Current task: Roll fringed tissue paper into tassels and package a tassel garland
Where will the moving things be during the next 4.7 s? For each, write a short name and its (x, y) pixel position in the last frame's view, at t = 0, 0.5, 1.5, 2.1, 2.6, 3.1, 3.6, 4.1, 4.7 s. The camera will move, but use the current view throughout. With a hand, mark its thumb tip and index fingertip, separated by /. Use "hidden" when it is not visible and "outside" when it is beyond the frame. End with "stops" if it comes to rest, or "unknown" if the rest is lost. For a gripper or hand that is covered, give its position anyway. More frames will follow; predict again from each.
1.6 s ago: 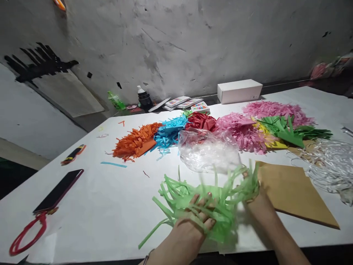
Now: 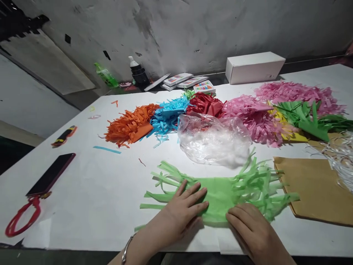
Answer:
left hand: (202, 217)/(213, 207) (211, 223)/(214, 223) (215, 230)/(214, 224) (210, 213)/(215, 219) (203, 195)/(205, 201) (210, 198)/(211, 200) (208, 194)/(208, 202) (208, 184)/(205, 191) (209, 196)/(214, 197)
right hand: (235, 221)/(225, 217) (235, 220)/(232, 226) (234, 220)/(237, 231) (229, 218)/(224, 210) (235, 202)/(231, 203) (236, 204)/(229, 202) (235, 204)/(234, 210) (236, 191)/(233, 186) (225, 202)/(219, 199)

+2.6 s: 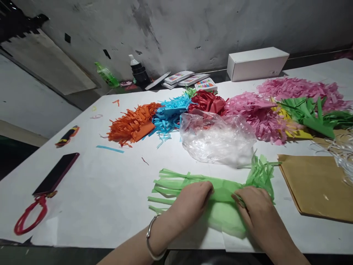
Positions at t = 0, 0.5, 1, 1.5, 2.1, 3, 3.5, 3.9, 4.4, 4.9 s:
left hand: (206, 193)/(209, 200) (214, 196)/(215, 198) (212, 193)/(212, 200) (211, 183)/(208, 189) (213, 194)/(218, 195) (209, 186)/(203, 192) (210, 192)/(212, 195) (209, 195)/(212, 200) (203, 193)/(203, 198) (207, 195)/(211, 198)
right hand: (239, 200)/(235, 202) (240, 203)/(233, 201) (239, 202)/(239, 208) (240, 190)/(237, 185) (229, 201)/(223, 197) (234, 192)/(230, 193) (226, 196)/(223, 197) (234, 199)/(227, 203) (234, 189)/(235, 196) (234, 195)/(225, 201)

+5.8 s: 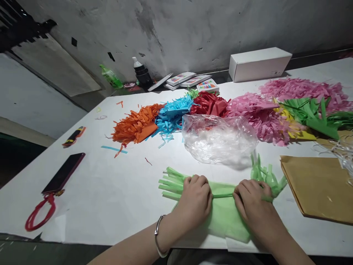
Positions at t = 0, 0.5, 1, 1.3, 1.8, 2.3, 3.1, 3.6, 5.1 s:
light green fringed tissue paper: (222, 195) (220, 191) (240, 175) (236, 193) (228, 182) (217, 171) (226, 170) (226, 173) (223, 178)
light green fringed tissue paper: (223, 215) (223, 215) (237, 201) (207, 177) stops
left hand: (209, 192)/(209, 196) (216, 194)/(215, 198) (226, 219)/(233, 210) (229, 214)/(245, 206) (234, 177)/(227, 180) (218, 146)/(219, 147) (215, 155)/(218, 153) (211, 139)/(214, 143) (218, 154)/(221, 155)
right hand: (237, 191)/(236, 196) (233, 195)/(226, 200) (276, 176)/(273, 172) (264, 192)/(248, 185) (234, 180)/(229, 172) (226, 163)/(225, 169) (227, 147)/(224, 151) (231, 147)/(227, 150) (224, 154)/(224, 163)

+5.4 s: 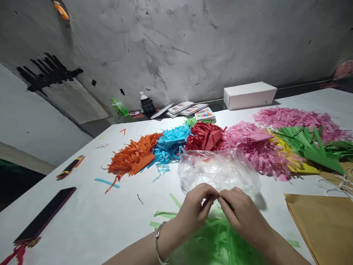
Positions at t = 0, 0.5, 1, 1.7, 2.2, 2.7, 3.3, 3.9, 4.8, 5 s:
light green fringed tissue paper: (221, 228) (221, 228) (219, 230) (169, 198) (154, 196) stops
light green fringed tissue paper: (207, 252) (207, 252) (207, 252) (199, 258) (211, 233) (226, 233) (221, 234) (225, 242) (213, 257) (208, 254)
left hand: (213, 197)/(219, 199) (212, 200)/(219, 196) (211, 200)/(217, 201) (140, 186)/(140, 184) outside outside/(226, 250) (209, 252)/(216, 243) outside/(212, 228) outside/(194, 251) outside/(180, 235)
right hand: (220, 199)/(221, 208) (222, 200)/(223, 211) (217, 201)/(216, 205) outside (227, 262)/(220, 238) unknown

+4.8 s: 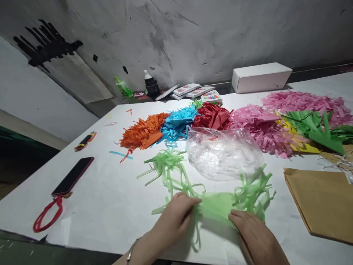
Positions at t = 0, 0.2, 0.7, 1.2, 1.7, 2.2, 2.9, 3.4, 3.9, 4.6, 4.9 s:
light green fringed tissue paper: (217, 205) (214, 203) (218, 203) (221, 205) (220, 204) (216, 207) (218, 206) (216, 211) (216, 212) (213, 211) (211, 211)
left hand: (186, 212)/(200, 203) (182, 210)/(190, 190) (204, 207)/(207, 213) (208, 197)/(204, 205) (209, 195)/(206, 201) (208, 209)/(214, 212) (204, 197)/(201, 204) (207, 209)/(211, 211) (201, 206)/(201, 213) (206, 208)/(206, 215) (205, 209)/(208, 213)
right hand: (243, 230)/(229, 217) (238, 226)/(227, 216) (234, 212)/(229, 206) (236, 200)/(239, 209) (231, 208)/(228, 202) (223, 217)/(218, 214) (234, 202)/(234, 205) (223, 213)/(218, 215) (239, 213)/(232, 216) (219, 211)/(216, 217) (218, 209)/(214, 219)

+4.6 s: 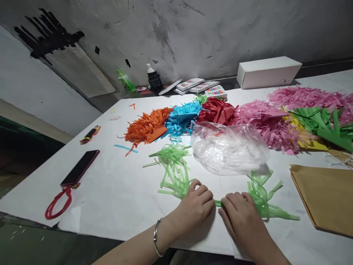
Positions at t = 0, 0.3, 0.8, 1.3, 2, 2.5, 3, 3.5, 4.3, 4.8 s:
light green fringed tissue paper: (218, 203) (216, 203) (223, 208) (225, 207) (230, 211) (231, 206) (227, 174) (225, 170) (226, 175) (218, 186)
left hand: (212, 201)/(212, 207) (211, 201)/(213, 205) (209, 201)/(211, 209) (210, 198)/(209, 205) (231, 207)/(232, 210) (240, 181)/(232, 183) (220, 142)/(219, 147) (225, 140)/(224, 135) (221, 145)/(218, 148) (211, 160)/(210, 162)
right hand: (225, 203)/(221, 209) (224, 202)/(220, 211) (246, 211)/(234, 215) (242, 208)/(239, 211) (241, 211)/(230, 206) (236, 187)/(232, 177) (223, 154)/(224, 166) (226, 150)/(224, 158) (226, 147)/(225, 157) (215, 163)/(217, 173)

